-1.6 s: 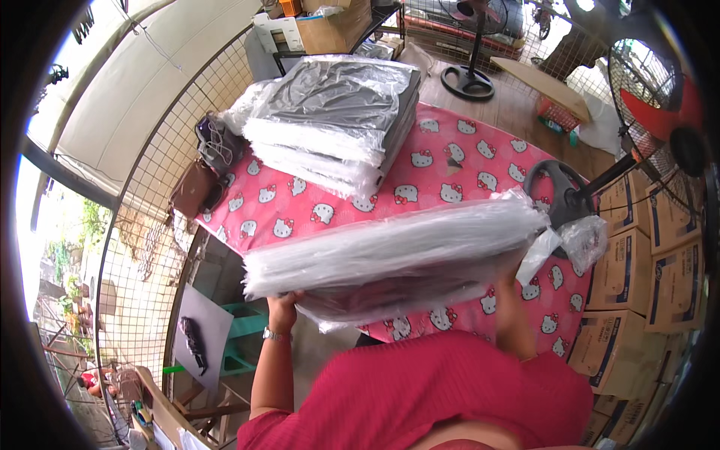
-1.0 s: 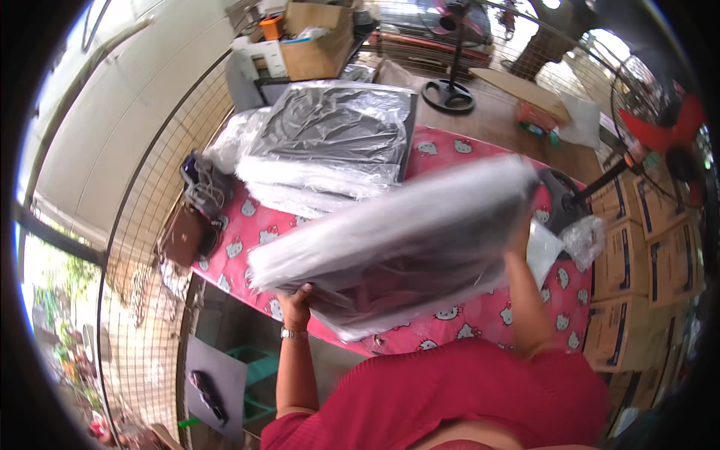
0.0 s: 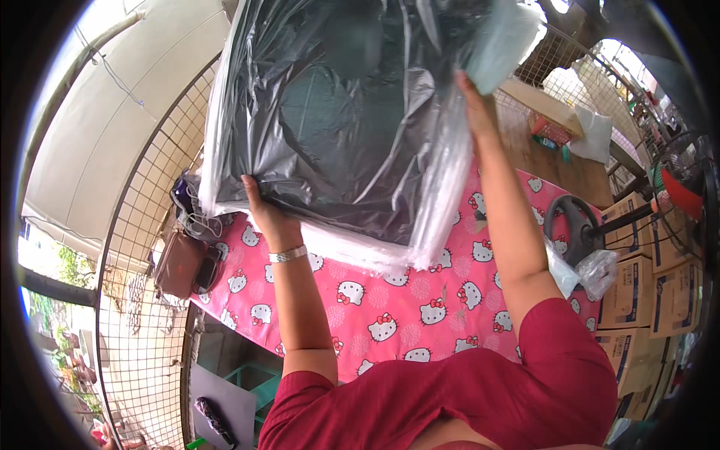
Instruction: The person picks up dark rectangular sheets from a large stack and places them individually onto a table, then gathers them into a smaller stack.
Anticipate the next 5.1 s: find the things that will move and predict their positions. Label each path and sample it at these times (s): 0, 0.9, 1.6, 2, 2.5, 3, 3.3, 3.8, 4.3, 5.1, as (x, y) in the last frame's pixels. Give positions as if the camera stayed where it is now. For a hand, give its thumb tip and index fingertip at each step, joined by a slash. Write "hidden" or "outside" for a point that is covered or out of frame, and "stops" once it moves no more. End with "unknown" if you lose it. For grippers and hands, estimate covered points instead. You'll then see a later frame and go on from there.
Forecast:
plastic-wrapped bundle of dark sheets: (343, 118) (336, 163) (330, 161) (338, 152) (372, 178) (372, 178) (372, 178) (372, 178) (372, 178) hidden
left hand: (239, 178)/(263, 165) (255, 194)/(268, 191) (251, 200)/(258, 213) (326, 211)/(342, 207) (497, 368)/(513, 353) unknown
right hand: (463, 75)/(462, 71) (396, 130)/(394, 142) (477, 185)/(474, 180) (515, 358)/(514, 355) (517, 382)/(518, 378) (486, 407)/(487, 405) (471, 438)/(469, 438) outside outside outside

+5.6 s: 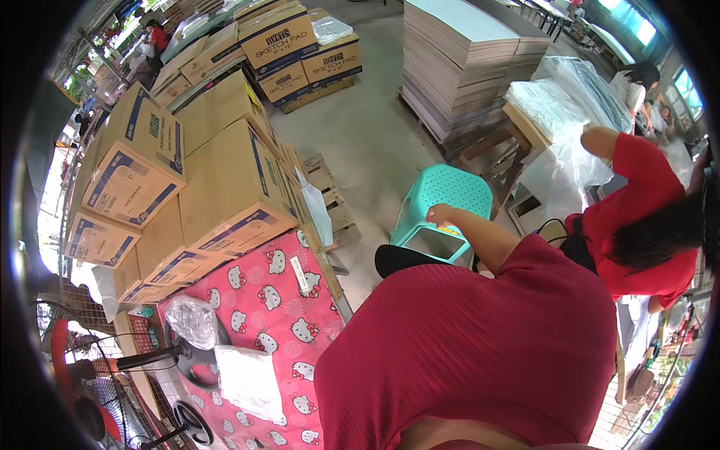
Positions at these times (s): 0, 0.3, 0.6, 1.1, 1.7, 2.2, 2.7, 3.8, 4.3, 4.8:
large white sheet: (467, 19) (467, 19) (467, 19) (450, 20) (463, 4) (494, 21) (500, 25) (486, 16) stops
stack of black sheets: hidden hidden hidden hidden (450, 40) (450, 40) (450, 40) (447, 51) (426, 79) (282, 101)
left hand: (310, 334)/(289, 352) (297, 296)/(263, 309) (278, 246)/(239, 254) (261, 110)/(234, 112) (298, 103)/(278, 98) (322, 94)/(305, 88) (330, 98)/(317, 92) (386, 24)/(388, 34) (376, 44)/(375, 54) (233, 117)/(209, 144)
right hand: (424, 224)/(423, 222) (435, 135)/(433, 138) (466, 73)/(462, 73) (481, 52)/(481, 55) (513, 17)/(517, 18) (528, 55)/(534, 56) (521, 41)/(530, 47) (504, 64)/(502, 71) (488, 68)/(489, 81) (386, 49)/(378, 58)

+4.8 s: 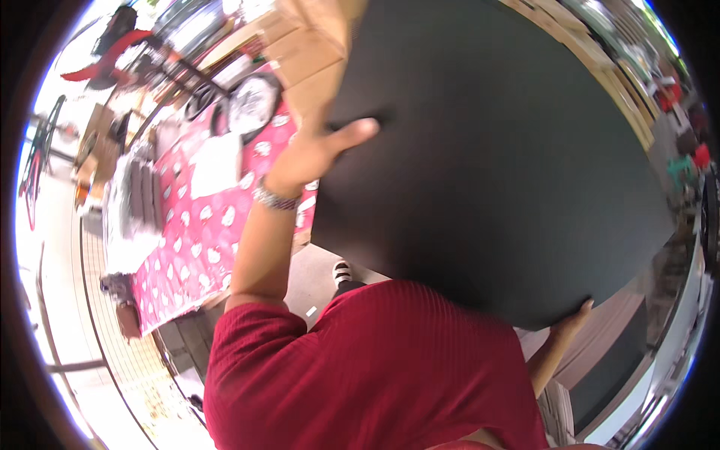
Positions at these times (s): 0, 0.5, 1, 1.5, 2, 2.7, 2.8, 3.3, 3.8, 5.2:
stack of black sheets: (489, 169) (210, 193) (250, 262) (243, 283) (246, 283) (226, 268) (228, 267) (205, 230) (203, 216) (201, 210)
flat pack of clear plastic bags: (217, 165) (217, 165) (217, 165) (221, 171) (280, 165) (254, 143) stops
left hand: (368, 126)/(354, 97) (156, 267)/(161, 255) (184, 304)/(184, 292) (128, 313)/(134, 300) (137, 305)/(139, 301) (134, 314)/(145, 290) (133, 306)/(146, 287) (125, 287)/(141, 266) (187, 231)/(174, 181) (196, 218)/(202, 184)
right hand: (585, 302)/(578, 286) (266, 186)/(277, 147) (303, 197)/(302, 189) (244, 162)/(256, 162) (308, 138)/(315, 136) (269, 222)/(253, 188) (261, 226)/(250, 191) (230, 206)/(232, 155) (243, 207)/(241, 160) (235, 183)/(225, 171)

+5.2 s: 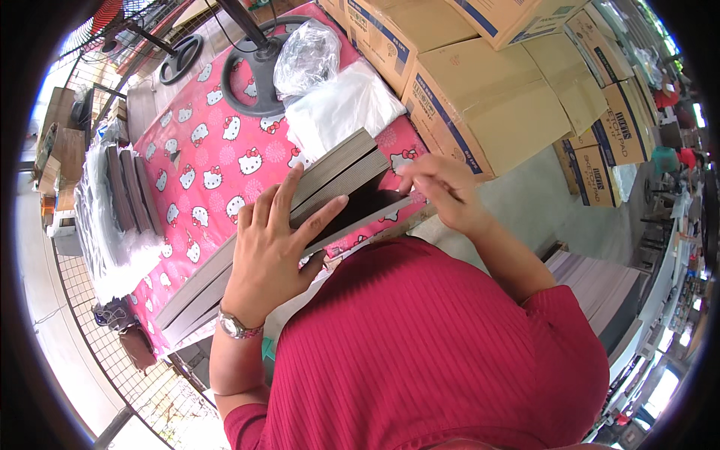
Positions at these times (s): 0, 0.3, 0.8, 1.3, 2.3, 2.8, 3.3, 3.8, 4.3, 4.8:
stack of black sheets: (298, 225) (303, 228) (310, 230) (313, 234) (322, 239) (325, 237) (321, 237) (318, 237) (317, 235) (312, 238)
thinner stack of black sheets: hidden hidden hidden hidden hidden (328, 189) (320, 186) (311, 175) (298, 176) (270, 209)
left hand: (315, 248)/(344, 197) (315, 256)/(343, 201) (314, 254)/(338, 194) (317, 258)/(340, 196) (323, 263)/(343, 199) (325, 262)/(334, 194) (322, 260)/(324, 187) (321, 259)/(321, 182) (327, 249)/(320, 178) (329, 247)/(331, 193)
right hand: (408, 195)/(397, 177) (403, 177)/(383, 170) (401, 180)/(390, 175) (400, 174)/(385, 165) (401, 172)/(392, 166) (405, 186)/(399, 173) (393, 165)/(381, 157) (389, 168)/(384, 155) (393, 167)/(398, 138) (356, 169)/(345, 140)

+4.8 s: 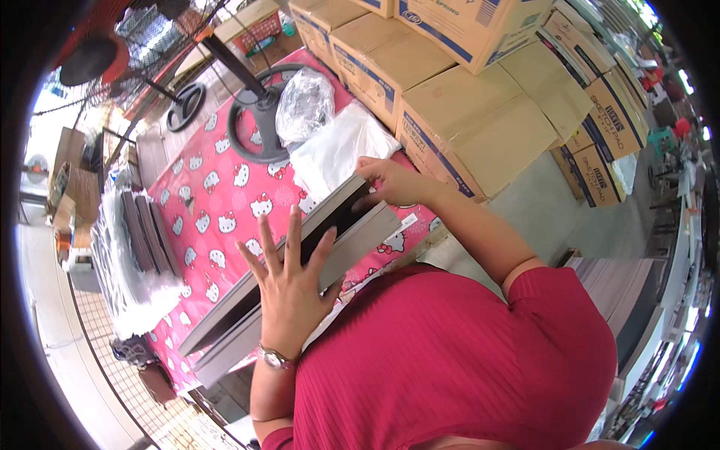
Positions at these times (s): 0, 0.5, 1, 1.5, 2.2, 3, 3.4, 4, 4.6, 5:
stack of black sheets: (321, 272) (310, 309) (323, 288) (320, 277) (285, 305) (236, 268) (256, 268) (235, 237) (229, 225) (232, 224)
thinner stack of black sheets: (281, 250) (272, 249) (435, 177) (489, 155) (504, 146) stops
left hand: (337, 280)/(333, 232) (349, 295)/(341, 256) (346, 290)/(333, 249) (324, 290)/(316, 251) (221, 389)/(195, 365) (229, 348)/(242, 335) (243, 346)/(260, 338) (230, 314)/(242, 298) (219, 296)/(235, 284) (218, 299)/(217, 305)
right hand: (356, 208)/(343, 183) (289, 212)/(296, 171) unknown

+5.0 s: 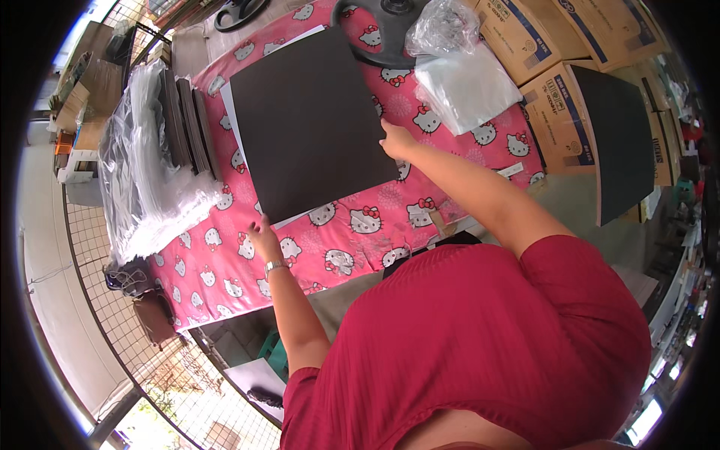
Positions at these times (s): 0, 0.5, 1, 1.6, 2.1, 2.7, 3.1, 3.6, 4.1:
stack of black sheets: (312, 124) (309, 120) (300, 122) (291, 103) (294, 105) (291, 111) (296, 107) (296, 108) (304, 106)
left hand: (268, 214)/(260, 222) (290, 213)/(274, 218) (282, 209)/(280, 209) (271, 194)/(266, 199) (276, 204)/(267, 198) (245, 136)/(234, 146) (258, 145)/(242, 146) (266, 160)/(241, 162) (277, 178)/(258, 181)
right hand: (379, 142)/(383, 118) (386, 155)/(394, 130) (380, 148)/(384, 135) (369, 129)/(378, 113) (374, 136)/(380, 105) (361, 129)/(369, 94) (369, 137)/(375, 101) (371, 133)/(373, 98) (415, 170)/(418, 150)

